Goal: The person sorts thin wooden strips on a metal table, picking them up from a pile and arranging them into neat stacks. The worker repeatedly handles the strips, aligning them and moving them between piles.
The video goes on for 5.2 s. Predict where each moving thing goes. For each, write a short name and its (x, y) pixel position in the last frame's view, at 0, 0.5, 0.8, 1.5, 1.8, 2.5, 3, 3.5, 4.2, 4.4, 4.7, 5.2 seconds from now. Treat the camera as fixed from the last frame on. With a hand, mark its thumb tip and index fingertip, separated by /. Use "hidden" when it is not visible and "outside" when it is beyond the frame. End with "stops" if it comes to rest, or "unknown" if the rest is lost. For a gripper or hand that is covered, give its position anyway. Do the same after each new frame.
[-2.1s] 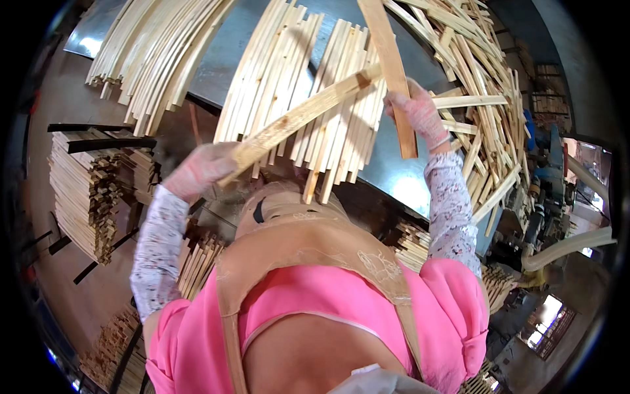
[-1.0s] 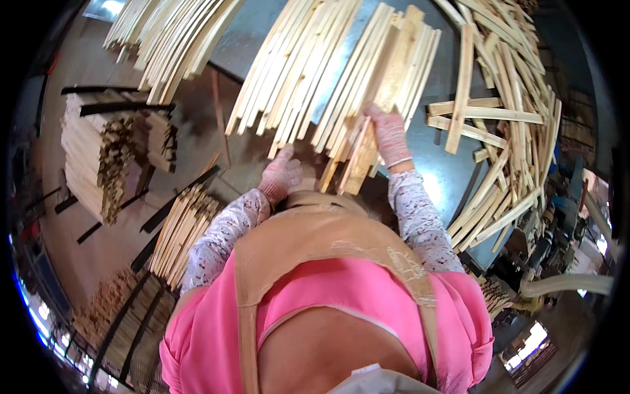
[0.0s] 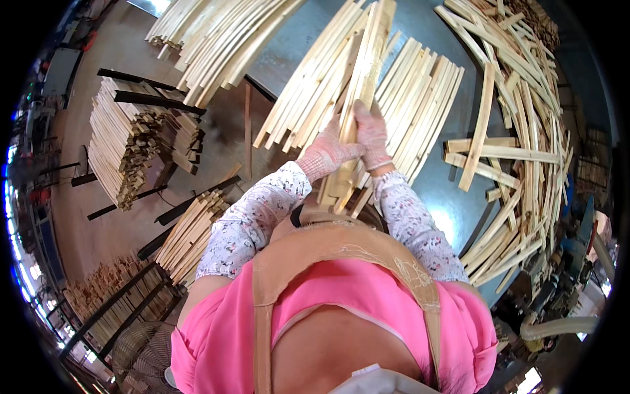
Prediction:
knotty wooden strip: (360, 94) (293, 66) hidden hidden hidden hidden hidden hidden hidden hidden hidden hidden
reddish wooden strip: hidden hidden hidden hidden hidden (295, 42) (300, 44) (270, 46) (232, 37) outside (288, 10) hidden
wide bundle of wooden strips: (408, 113) (371, 108) (337, 81) (329, 82) (335, 78) (330, 68) (330, 68) (330, 68) (330, 68) (330, 68) (351, 62) (349, 73)
left hand: (357, 145)/(335, 112) (253, 51)/(242, 33) (259, 54)/(253, 35) (232, 109)/(222, 106) (254, 102)/(242, 86) (278, 81)/(270, 72) (245, 81)/(249, 68) (254, 134)/(247, 137) (228, 102)/(226, 89) (263, 26)/(262, 16) (264, 57)/(248, 50) (252, 67)/(242, 41)
right hand: (358, 101)/(362, 93) (404, 130)/(416, 136) (380, 105)/(396, 109) (369, 91)/(381, 97) (368, 98)/(384, 100) (295, 35)/(310, 36) (301, 35)/(307, 37) (272, 33)/(288, 25) (245, 34)/(240, 14) outside (376, 78)/(390, 76) (439, 119)/(446, 107)

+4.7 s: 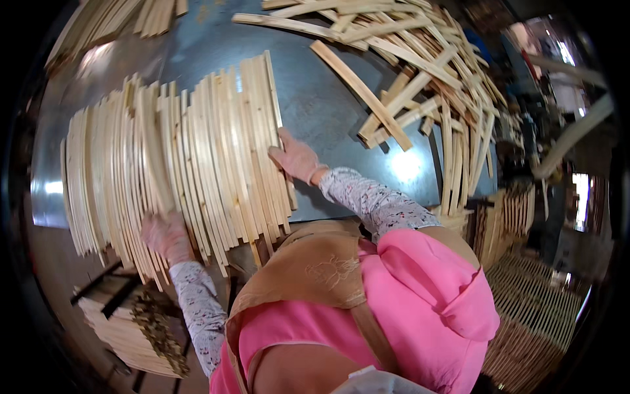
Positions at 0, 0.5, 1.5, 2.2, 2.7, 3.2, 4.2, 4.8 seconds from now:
wide tan wooden strip: (362, 92) (362, 92) (463, 213) hidden hidden hidden hidden hidden
bundle of curved wooden strips: hidden hidden hidden hidden (154, 177) (154, 177) (154, 177) (107, 170)
wide bundle of wooden strips: (236, 153) (244, 170) (244, 170) (244, 170) (244, 170) (223, 173) (138, 171) (138, 171)
left hand: (175, 211)/(159, 213) (175, 225)/(148, 212) (468, 221)/(459, 217) (429, 215)/(422, 210) (295, 209)/(272, 199) (174, 222)/(148, 208) (69, 183)/(64, 186) (71, 175)/(69, 171)
right hand: (266, 147)/(273, 130) (340, 129)/(336, 113) (436, 219)/(439, 215) (439, 208)/(435, 210) (390, 196)/(384, 194) (277, 184)/(282, 165) (164, 181)/(174, 160) (90, 187)/(107, 157)

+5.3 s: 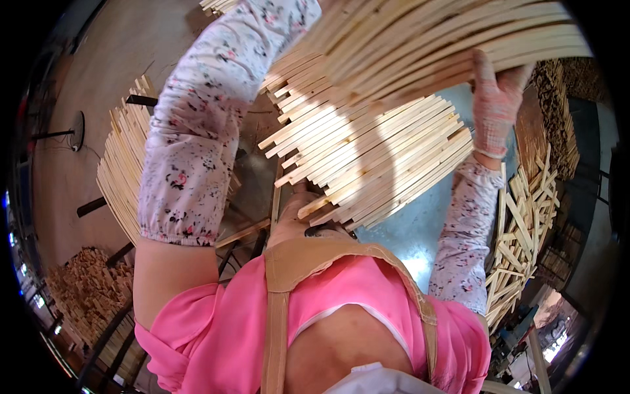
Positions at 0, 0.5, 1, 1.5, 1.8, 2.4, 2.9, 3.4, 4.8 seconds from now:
bundle of curved wooden strips: (423, 44) (427, 24) (108, 162) (109, 206) (124, 193) (127, 185) stops
wide bundle of wooden strips: (364, 158) (364, 158) (364, 158) (364, 158) (364, 158) (364, 158) (372, 140) (381, 152) (381, 152)
left hand: outside (372, 103)/(333, 39) (106, 205)/(87, 198) (103, 227)/(98, 224) (123, 199)/(120, 208) (116, 193)/(106, 199) (238, 136)/(226, 123) (266, 144)/(261, 150) (312, 158)/(301, 140)
right hand: (466, 54)/(516, 43) (429, 97)/(456, 70) (117, 182)/(109, 136) (114, 208)/(117, 183) (126, 207)/(131, 200) (267, 175)/(277, 162) (380, 198)/(399, 193) (484, 215)/(494, 214) (418, 203)/(414, 198)

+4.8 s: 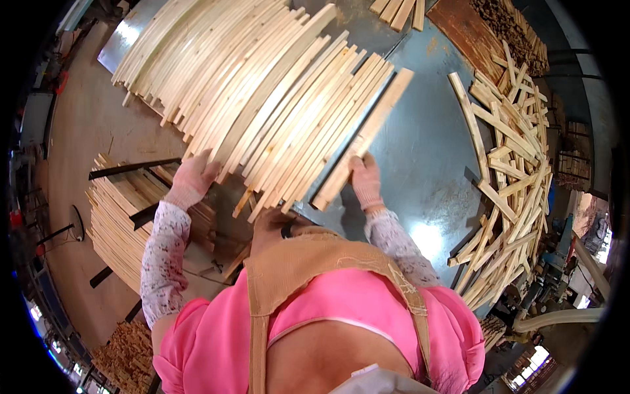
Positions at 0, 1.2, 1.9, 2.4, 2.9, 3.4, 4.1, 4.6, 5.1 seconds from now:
wide bundle of wooden strips: (310, 133) (310, 133) (285, 117) (320, 107) (337, 95) outside (317, 134) (286, 117) (283, 114)
flat wooden strip: (362, 138) (349, 138) (349, 133) (388, 124) (409, 124) hidden hidden hidden hidden
long curved wooden strip: (264, 89) (220, 58) (220, 58) (220, 58) (220, 58) (220, 58) (220, 58) hidden hidden
left hand: (217, 160)/(210, 149) (191, 108)/(177, 90) (201, 147)/(192, 132) (248, 102)/(239, 89) (298, 58)/(286, 40) outside (245, 120)/(245, 100) (232, 82)/(224, 76) (225, 84)/(206, 75)
right hand: (356, 156)/(356, 154) (368, 148)/(375, 142) (313, 174)/(332, 151) (382, 121)/(396, 112) (396, 103)/(409, 92) (474, 61)/(478, 52) (392, 161)/(391, 150) (328, 154)/(330, 150) (314, 152)/(339, 135)

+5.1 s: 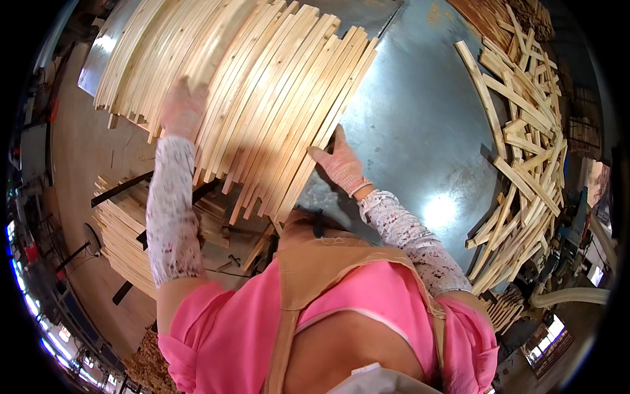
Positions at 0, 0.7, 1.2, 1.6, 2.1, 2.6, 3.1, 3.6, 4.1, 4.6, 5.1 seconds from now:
wide bundle of wooden strips: (276, 108) (264, 95) stops
flat pale wooden strip: (330, 126) (334, 109) (331, 94) hidden hidden hidden hidden hidden hidden hidden hidden
small bunch of wooden strips: hidden hidden hidden hidden hidden (491, 170) (423, 155) (494, 154) (486, 139) (432, 149) (396, 146)
few pale wooden strips: hidden hidden hidden hidden hidden hidden (521, 205) (520, 205) (541, 169) (456, 169) (418, 162)
left hand: (206, 86)/(185, 79) (301, 165)/(289, 147) (307, 129)/(302, 117) (238, 140)/(214, 115) (253, 143)/(229, 112) (478, 189)/(491, 169) (434, 163)/(446, 149) (484, 162)/(497, 148) (475, 177)/(473, 161) (454, 205)/(448, 187) (391, 182)/(395, 181)
right hand: (314, 147)/(340, 123) (372, 41)/(379, 30) (339, 160)/(330, 151) (400, 195)/(399, 184) (463, 193)/(465, 187) (496, 182)/(494, 178) (511, 227)/(522, 227) (506, 233)/(516, 226) (527, 182)/(541, 184) (457, 172)/(455, 161) (429, 155)/(420, 151)

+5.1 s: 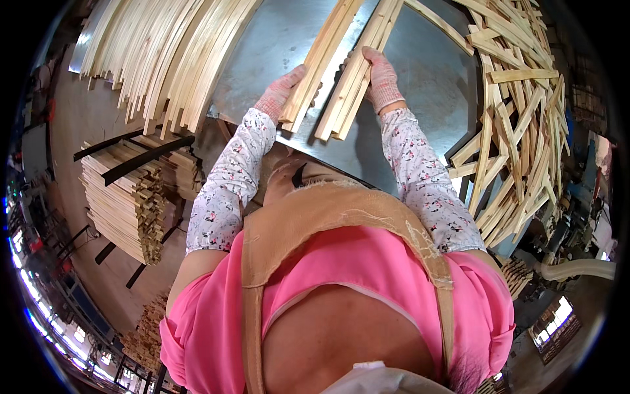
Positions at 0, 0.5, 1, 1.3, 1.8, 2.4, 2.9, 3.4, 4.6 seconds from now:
small bunch of wooden strips: (340, 61) (312, 64) (314, 56) (321, 51) (247, 45) (239, 34) stops
few pale wooden strips: (359, 67) (323, 68) (324, 58) (339, 55) (254, 48) hidden hidden hidden hidden
brown knotted wooden strip: hidden hidden hidden hidden (258, 46) (276, 47) (275, 19) hidden hidden
slightly bowed wooden strip: (435, 22) (435, 22) (435, 22) (435, 22) (435, 22) (435, 22) (409, 9) (372, 35) (321, 49)
left hand: (310, 72)/(321, 78) (296, 79)/(293, 73) (235, 79)/(235, 55) (296, 12)/(313, 6) (192, 54)/(176, 51) (191, 59)/(180, 39) (226, 48)/(209, 52) (181, 80)/(157, 60) (334, 92)/(335, 89)
right hand: (361, 49)/(354, 52) (315, 49)/(318, 49) (319, 50)/(309, 54) (329, 64)/(317, 58) (243, 57)/(270, 45) (275, 55)/(277, 53) (395, 5)/outside (376, 21)/(369, 21) (467, 144)/(474, 136)

